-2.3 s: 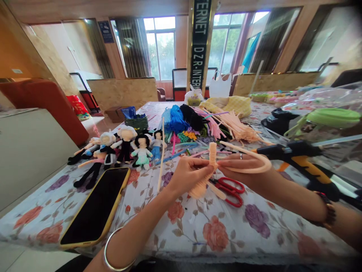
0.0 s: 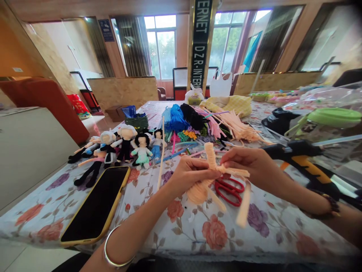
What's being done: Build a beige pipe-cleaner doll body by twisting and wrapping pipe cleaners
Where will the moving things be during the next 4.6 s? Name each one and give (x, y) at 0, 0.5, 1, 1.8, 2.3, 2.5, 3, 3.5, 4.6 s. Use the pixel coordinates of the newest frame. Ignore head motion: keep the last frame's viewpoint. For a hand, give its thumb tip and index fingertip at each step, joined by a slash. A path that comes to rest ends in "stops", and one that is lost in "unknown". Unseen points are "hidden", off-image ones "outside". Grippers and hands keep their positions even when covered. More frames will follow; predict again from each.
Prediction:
beige pipe-cleaner doll body: (206, 180) (203, 174) (203, 175) (197, 171) (198, 175) (199, 175) (202, 182) (202, 183) (206, 159)
left hand: (221, 174)/(222, 176) (217, 165)/(217, 171) (216, 165)/(217, 171) (207, 158)/(207, 162) (211, 163)/(210, 167) (213, 165)/(210, 170) (218, 171)/(217, 177) (218, 171)/(217, 176) (198, 144)/(204, 144)
right hand: (221, 166)/(222, 168) (220, 170)/(213, 172) (216, 165)/(216, 172) (215, 172)/(213, 153) (213, 158)/(213, 160) (213, 157)/(213, 141) (223, 160)/(218, 156) (223, 160)/(220, 165) (222, 147)/(219, 148)

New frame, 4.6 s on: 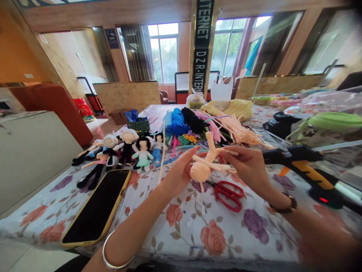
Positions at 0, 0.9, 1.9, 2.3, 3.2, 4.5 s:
beige pipe-cleaner doll body: (205, 163) (204, 156) (201, 158) (198, 158) stops
left hand: (197, 148)/(203, 148) (191, 143)/(194, 144) (206, 157)/(192, 138) (207, 160)/(192, 142) (211, 161)/(197, 149) (210, 163)/(207, 162)
right hand: (220, 152)/(218, 152) (221, 172)/(215, 173) (209, 176)/(213, 191) (213, 176)/(213, 186) (212, 177)/(227, 186) (212, 172)/(207, 174)

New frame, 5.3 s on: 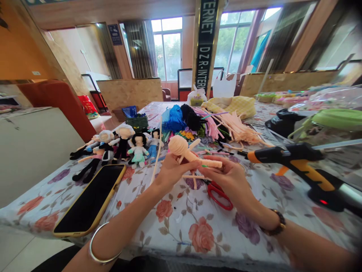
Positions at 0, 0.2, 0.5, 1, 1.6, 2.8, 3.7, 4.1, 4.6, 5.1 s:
beige pipe-cleaner doll body: (190, 155) (187, 152) (186, 151) (187, 151) (189, 151) (185, 151) (192, 146) (193, 146) (199, 145) (203, 149)
left hand: (203, 162)/(198, 159) (200, 158)/(195, 152) (199, 157)/(196, 150) (199, 153)/(199, 163) (202, 159)/(200, 160) (202, 160)/(198, 158) (201, 159)/(199, 158) (198, 157)/(198, 156) (198, 157)/(199, 157) (199, 160)/(202, 161)
right hand: (202, 169)/(202, 160) (203, 167)/(211, 146) (203, 167)/(216, 144) (205, 166)/(215, 146) (210, 160)/(207, 158) (215, 162)/(215, 151) (204, 163)/(202, 162) (204, 162)/(202, 163) (202, 162)/(202, 165) (202, 162)/(199, 158)

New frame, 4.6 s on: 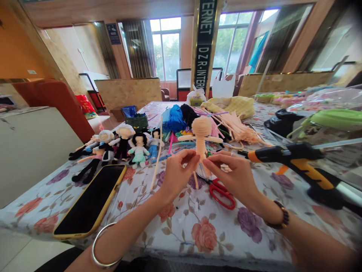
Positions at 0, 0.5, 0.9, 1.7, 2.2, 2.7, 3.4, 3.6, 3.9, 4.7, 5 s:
beige pipe-cleaner doll body: (201, 145) (205, 148) (205, 152) (207, 152) (207, 149) (209, 148) (212, 150) (209, 147) (206, 148) (196, 151) (196, 150)
left hand: (200, 157)/(201, 157) (201, 160)/(204, 160) (206, 164)/(205, 167) (203, 162)/(204, 167) (207, 158)/(205, 167) (210, 167)/(207, 167) (212, 170)/(210, 170) (210, 164)/(208, 160) (211, 165)/(206, 161) (201, 160)/(201, 161) (201, 157)/(200, 160)
right hand: (204, 162)/(204, 164) (205, 161)/(201, 158) (203, 161)/(196, 160) (203, 162)/(200, 164) (205, 159)/(201, 158) (209, 156)/(206, 152) (207, 160)/(207, 151) (214, 151)/(207, 149) (209, 155)/(203, 154) (203, 165)/(196, 167) (202, 169)/(195, 165)

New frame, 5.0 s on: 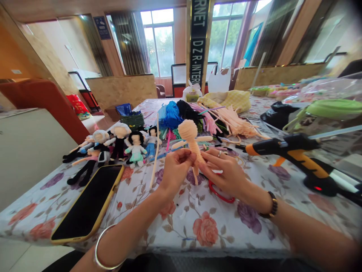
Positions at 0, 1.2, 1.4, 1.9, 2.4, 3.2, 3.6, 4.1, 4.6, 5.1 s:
beige pipe-cleaner doll body: (193, 146) (186, 145) (187, 146) (186, 154) (184, 150) (187, 134) (186, 144) (207, 150) (211, 147) (208, 151)
left hand: (200, 153)/(198, 156) (201, 150)/(198, 149) (203, 151)/(199, 150) (203, 158)/(193, 149) (198, 153)/(188, 142) (174, 139)/(191, 126) (199, 131)/(198, 131) (230, 136)/(224, 143) (228, 141)/(225, 143) (222, 146)/(219, 152)
right hand: (201, 165)/(194, 162) (213, 149)/(212, 150) (211, 152)/(208, 155) (208, 152)/(208, 152) (209, 148)/(204, 149) (207, 117)/(205, 118) (203, 119)/(198, 120) (226, 130)/(224, 137) (226, 136)/(218, 135) (223, 145)/(222, 151)

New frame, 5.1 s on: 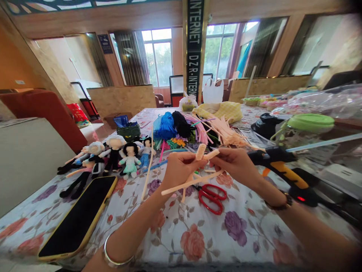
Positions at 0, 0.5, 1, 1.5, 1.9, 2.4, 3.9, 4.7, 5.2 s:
beige pipe-cleaner doll body: (196, 165) (192, 165) (190, 168) (191, 179) (190, 181) (190, 184) (192, 182) (189, 185) (192, 182)
left hand: (208, 161)/(206, 166) (204, 156)/(204, 154) (201, 153)/(200, 158) (205, 168)/(206, 170) (206, 175)/(206, 179) (215, 177)/(208, 181) (214, 173)/(211, 177) (213, 176)/(208, 179) (202, 165)/(204, 166)
right hand: (209, 159)/(209, 164) (209, 159)/(210, 170) (207, 167)/(200, 161) (204, 173)/(202, 175) (207, 166)/(198, 148) (212, 159)/(205, 146) (213, 168)/(212, 171) (215, 166)/(211, 173) (207, 163)/(205, 163)

